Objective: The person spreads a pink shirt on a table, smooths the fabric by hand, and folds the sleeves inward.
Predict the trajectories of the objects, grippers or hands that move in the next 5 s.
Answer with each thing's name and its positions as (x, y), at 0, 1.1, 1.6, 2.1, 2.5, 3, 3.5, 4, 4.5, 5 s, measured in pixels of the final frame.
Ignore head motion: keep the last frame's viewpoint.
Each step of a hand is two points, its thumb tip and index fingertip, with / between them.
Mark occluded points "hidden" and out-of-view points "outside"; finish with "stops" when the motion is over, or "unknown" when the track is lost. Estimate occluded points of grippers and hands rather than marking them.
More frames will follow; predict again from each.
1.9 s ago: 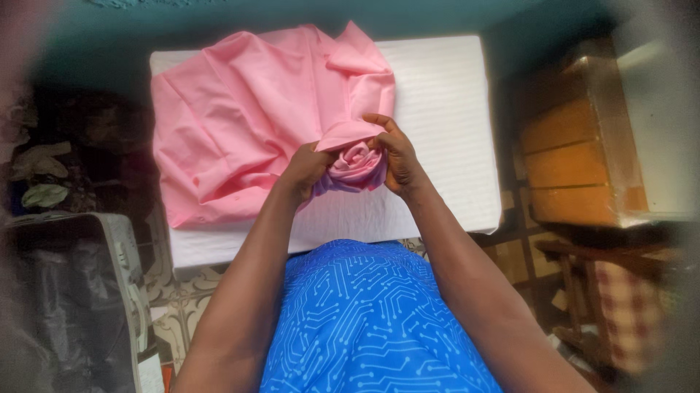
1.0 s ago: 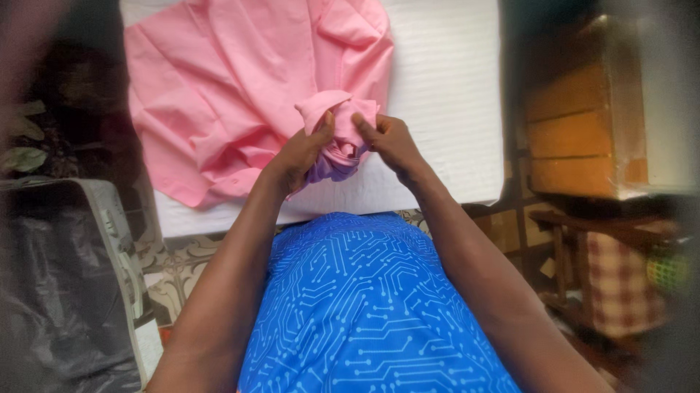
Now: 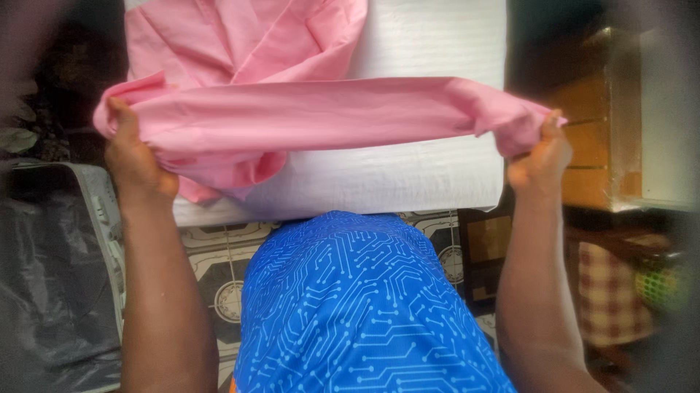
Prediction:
pink long-sleeved shirt: (257, 93) (246, 101) (245, 97) (246, 104) (236, 113) (248, 99) (247, 95) (246, 100) (259, 101) (258, 97)
left hand: (118, 98)/(141, 90) (249, 150)/(241, 124) (225, 134)/(220, 134) (157, 116)/(162, 121) (169, 150)/(164, 140) (287, 154)/(287, 155) (261, 142)/(260, 139) (255, 161)/(256, 163) (269, 145)/(259, 154) (264, 134)/(249, 89)
right hand: (561, 111)/(535, 105) (466, 159)/(471, 138) (511, 147)/(507, 146) (528, 143)/(531, 144) (511, 181)/(505, 176) (483, 158)/(481, 160) (456, 162)/(451, 167) (439, 161)/(437, 167) (468, 149)/(477, 144) (467, 142)/(464, 128)

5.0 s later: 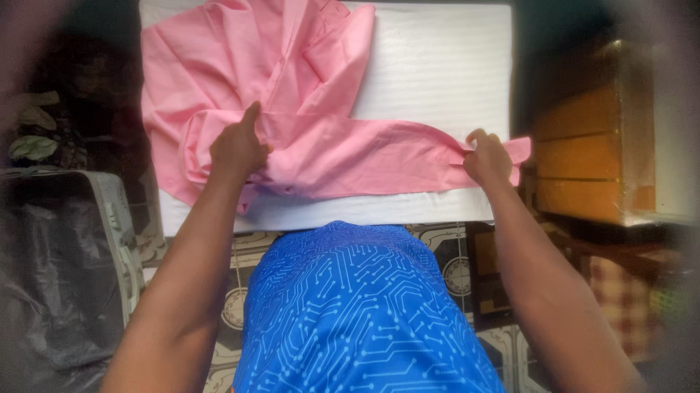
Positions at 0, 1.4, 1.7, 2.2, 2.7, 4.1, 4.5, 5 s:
pink long-sleeved shirt: (262, 109) (248, 97) (256, 102) (238, 98) (238, 107) (247, 107) (237, 98) (222, 83)
left hand: (269, 146)/(255, 102) (225, 175)/(227, 169) (238, 182)/(233, 174) (223, 180)/(198, 182) (223, 177)/(210, 178) (224, 174)/(215, 179) (220, 177)/(206, 184) (279, 182)/(268, 169)
right hand: (473, 152)/(470, 138) (488, 191)/(480, 190) (495, 203)/(495, 201) (491, 155)/(485, 159) (485, 166)/(488, 160) (481, 183)/(491, 175) (419, 174)/(450, 156) (287, 164)/(286, 127)

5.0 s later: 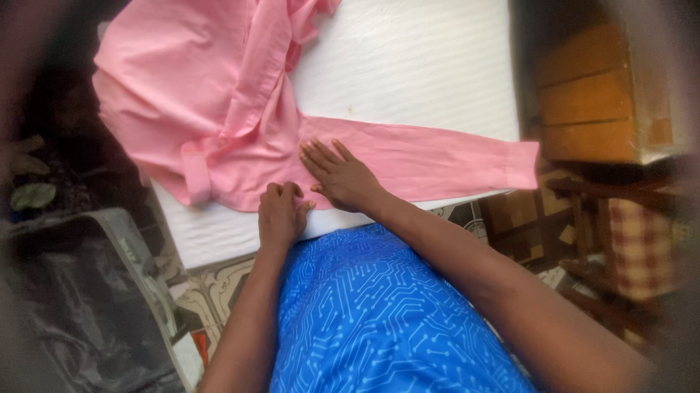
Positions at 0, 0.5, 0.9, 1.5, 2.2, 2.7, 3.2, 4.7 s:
pink long-sleeved shirt: (235, 115) (233, 108) (227, 102) (242, 107) (246, 95) (256, 97) (244, 106) (239, 96)
left hand: (311, 204)/(298, 193) (312, 208)/(296, 193) (313, 207)/(295, 188) (327, 218)/(304, 145) (333, 216)/(305, 131) (326, 221)/(295, 139) (310, 207)/(282, 151) (333, 185)/(318, 150)
right hand: (315, 184)/(308, 147) (322, 144)/(320, 111) (396, 177)/(421, 142) (333, 196)/(338, 150) (381, 190)/(393, 149) (509, 158)/(539, 147) (529, 167)/(538, 165) (396, 152)/(417, 112)

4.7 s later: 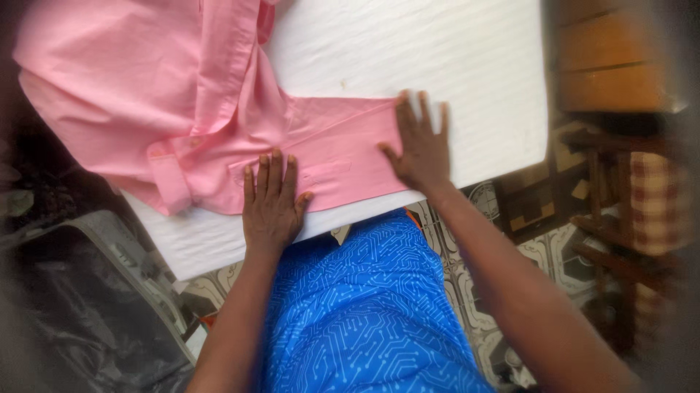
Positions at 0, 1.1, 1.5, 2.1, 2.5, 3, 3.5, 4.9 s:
pink long-sleeved shirt: (191, 104) (191, 107) (194, 107) (237, 106) (212, 129) (207, 124) (224, 125) (260, 118)
left hand: (310, 193)/(289, 156) (313, 197)/(291, 162) (313, 195)/(289, 159) (275, 187)/(259, 185) (381, 197)/(372, 168) (241, 201)/(227, 197) (202, 186)/(189, 186) (294, 212)/(284, 207)
right hand: (375, 148)/(395, 101) (334, 172)/(343, 126) (433, 116)/(462, 74) (448, 157)/(473, 129) (376, 164)/(374, 141) (478, 125)/(487, 111) (417, 154)/(416, 144) (491, 100)/(477, 96)

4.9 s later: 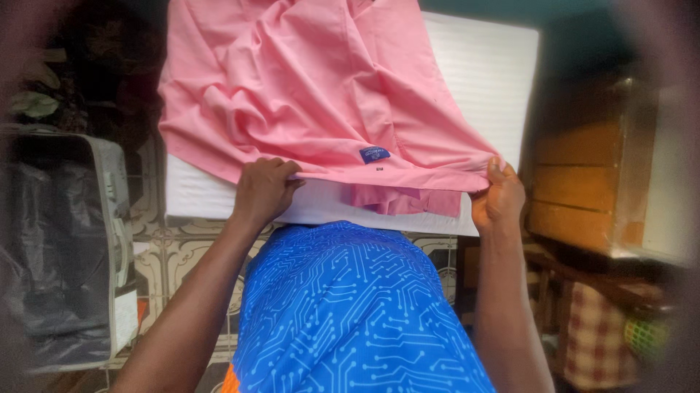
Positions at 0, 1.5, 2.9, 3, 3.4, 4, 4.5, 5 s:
pink long-sleeved shirt: (312, 98) (315, 111) (337, 119) (342, 120) (344, 120) (359, 138) (338, 154) (352, 129)
left hand: (304, 183)/(298, 176) (280, 205)/(276, 189) (300, 184)/(292, 181) (309, 195)/(298, 187) (250, 180)/(246, 176) (173, 155)/(176, 142) (190, 83)/(183, 76) (201, 82)/(199, 81)
right hand: (492, 157)/(482, 153) (464, 196)/(451, 188) (496, 170)/(494, 165) (503, 167)/(502, 164) (540, 175)/(540, 172) (596, 189)/(599, 183) (552, 176)/(555, 172) (523, 147)/(528, 148)

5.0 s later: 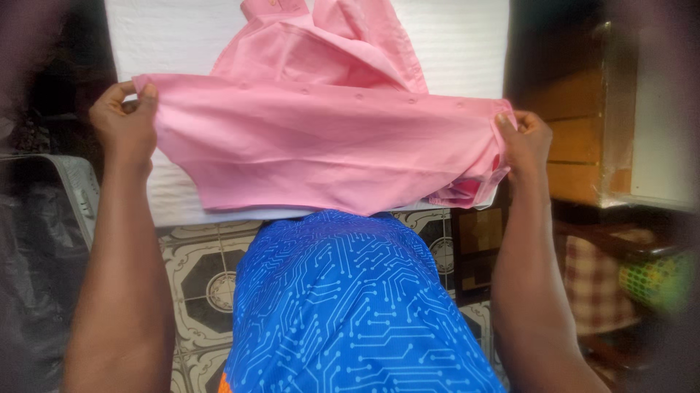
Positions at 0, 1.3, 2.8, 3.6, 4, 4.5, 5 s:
pink long-sleeved shirt: (323, 118) (325, 109) (336, 109) (340, 118) (318, 117) (320, 115) (293, 118)
left hand: (156, 87)/(154, 85) (134, 60)/(142, 67) (145, 69)/(144, 65) (129, 102)/(133, 98) (321, 193)/(304, 137) (270, 143)/(274, 138) (97, 95)/(79, 89)
right hand: (499, 117)/(504, 117) (507, 116)/(509, 112) (510, 112)/(513, 109) (491, 140)/(492, 137) (351, 174)/(347, 163) (373, 195)/(368, 186) (417, 144)/(424, 140)

